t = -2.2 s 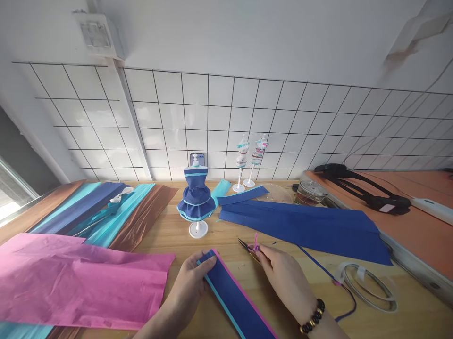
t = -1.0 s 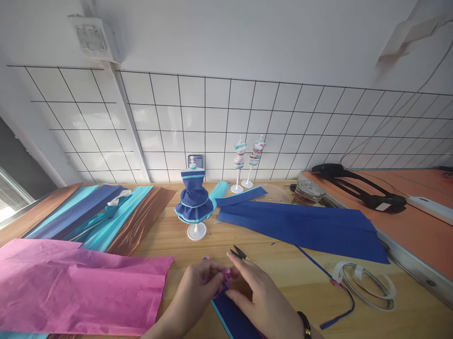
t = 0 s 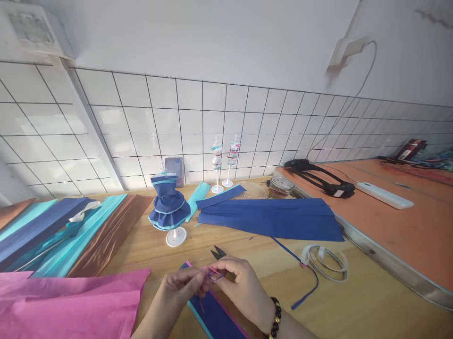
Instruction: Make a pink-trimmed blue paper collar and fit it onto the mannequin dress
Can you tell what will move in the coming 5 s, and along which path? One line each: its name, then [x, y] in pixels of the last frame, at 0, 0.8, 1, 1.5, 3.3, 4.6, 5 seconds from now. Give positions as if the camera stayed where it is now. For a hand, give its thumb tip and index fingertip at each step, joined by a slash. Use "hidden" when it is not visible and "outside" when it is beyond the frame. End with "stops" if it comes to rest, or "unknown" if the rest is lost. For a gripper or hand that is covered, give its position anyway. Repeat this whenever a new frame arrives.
left hand: [206, 271]/[210, 286] [206, 268]/[205, 292] [208, 275]/[208, 303] [210, 273]/[213, 286] unknown
right hand: [214, 276]/[205, 275] [210, 282]/[200, 270] [211, 277]/[204, 278] [212, 277]/[202, 281] [201, 319]/[200, 315] outside outside

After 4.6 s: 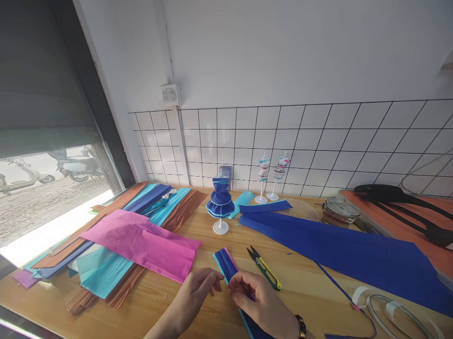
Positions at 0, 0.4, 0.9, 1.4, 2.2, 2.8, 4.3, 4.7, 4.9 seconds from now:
blue paper strip with pink and turquoise trim: [241, 294] [241, 294] [241, 294] [241, 294] [245, 294] [247, 275] [219, 253] [224, 243] [226, 240]
left hand: [218, 272]/[224, 286] [183, 291]/[183, 289] unknown
right hand: [234, 294]/[230, 296] [232, 290]/[232, 297] [229, 293]/[231, 303] [233, 281]/[234, 286] [246, 258]/[254, 275] [241, 270]/[241, 248] [244, 258]/[240, 252] [256, 250]/[255, 242] [259, 248]/[262, 239]

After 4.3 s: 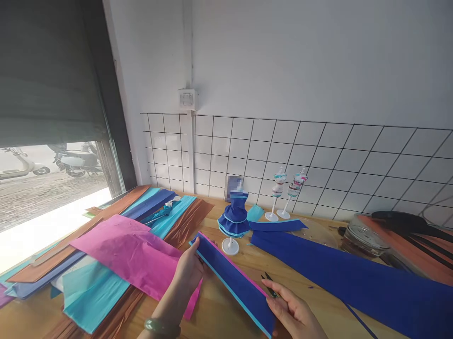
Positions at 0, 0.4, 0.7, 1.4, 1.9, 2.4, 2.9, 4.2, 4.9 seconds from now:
blue paper strip with pink and turquoise trim: [234, 282] [240, 269] [243, 266] [256, 239] [252, 214] [250, 211] [249, 212] [243, 209] [247, 272]
left hand: [203, 239]/[209, 239] [204, 239]/[207, 237] [206, 238]/[208, 237] [213, 228]/[212, 227] [218, 206]/[218, 206] [216, 205]/[217, 206] [216, 205]/[216, 206] [213, 204]/[214, 205] [225, 215]/[227, 218]
right hand: [269, 294]/[258, 282] [280, 284]/[276, 271] [286, 281]/[284, 268] [305, 241]/[305, 228] [294, 216]/[294, 207] [289, 210]/[289, 200] [289, 211]/[289, 203] [280, 205]/[280, 198] unknown

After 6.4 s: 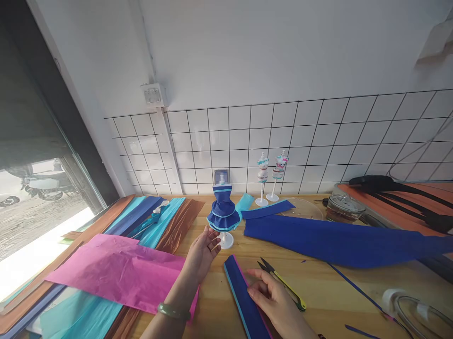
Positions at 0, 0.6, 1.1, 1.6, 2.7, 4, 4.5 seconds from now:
blue paper strip with pink and turquoise trim: [245, 301] [241, 302] [243, 301] [247, 292] [253, 301] [256, 296] [256, 295]
left hand: [210, 227]/[215, 230] [211, 228]/[211, 227] [212, 229]/[215, 231] [232, 245]/[232, 258] [237, 259]/[233, 256] [246, 261]/[235, 263] [255, 274]/[243, 271]
right hand: [248, 286]/[244, 273] [243, 287]/[239, 278] [244, 286]/[240, 277] [251, 280]/[245, 273] [262, 274]/[274, 298] [259, 283]/[256, 271] [260, 277]/[256, 267]

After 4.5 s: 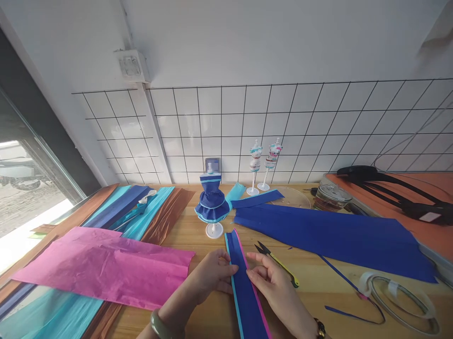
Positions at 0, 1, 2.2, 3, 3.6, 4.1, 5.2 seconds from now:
blue paper strip with pink and turquoise trim: [243, 285] [238, 286] [236, 280] [235, 275] [232, 276] stops
left hand: [243, 266]/[231, 262] [244, 275]/[244, 269] [244, 280]/[243, 251] [238, 271]/[237, 239] [238, 270]/[235, 239] stops
right hand: [248, 268]/[245, 258] [242, 275]/[252, 275] [243, 280]/[254, 280] [241, 284]/[253, 284] [237, 288]/[248, 288] [239, 300]/[245, 295] [237, 301]/[242, 296]

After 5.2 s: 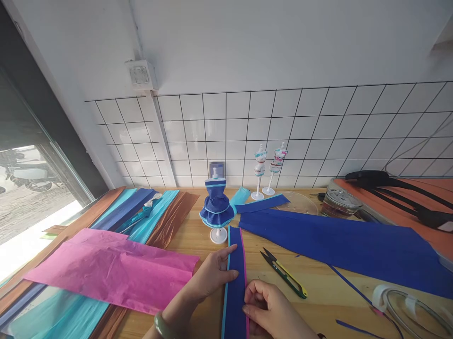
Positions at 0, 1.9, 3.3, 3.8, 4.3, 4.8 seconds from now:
blue paper strip with pink and turquoise trim: [235, 282] [247, 280] [241, 288] [244, 290] [242, 291] [232, 278]
left hand: [240, 276]/[238, 245] [238, 287]/[238, 288] [249, 314]/[247, 304] [251, 333]/[245, 311] [247, 337]/[252, 316] [241, 302]/[244, 294]
right hand: [242, 310]/[247, 305] [273, 274]/[261, 256] [260, 274]/[242, 259] [255, 271]/[245, 251] [255, 272]/[245, 253] [258, 267]/[249, 256]

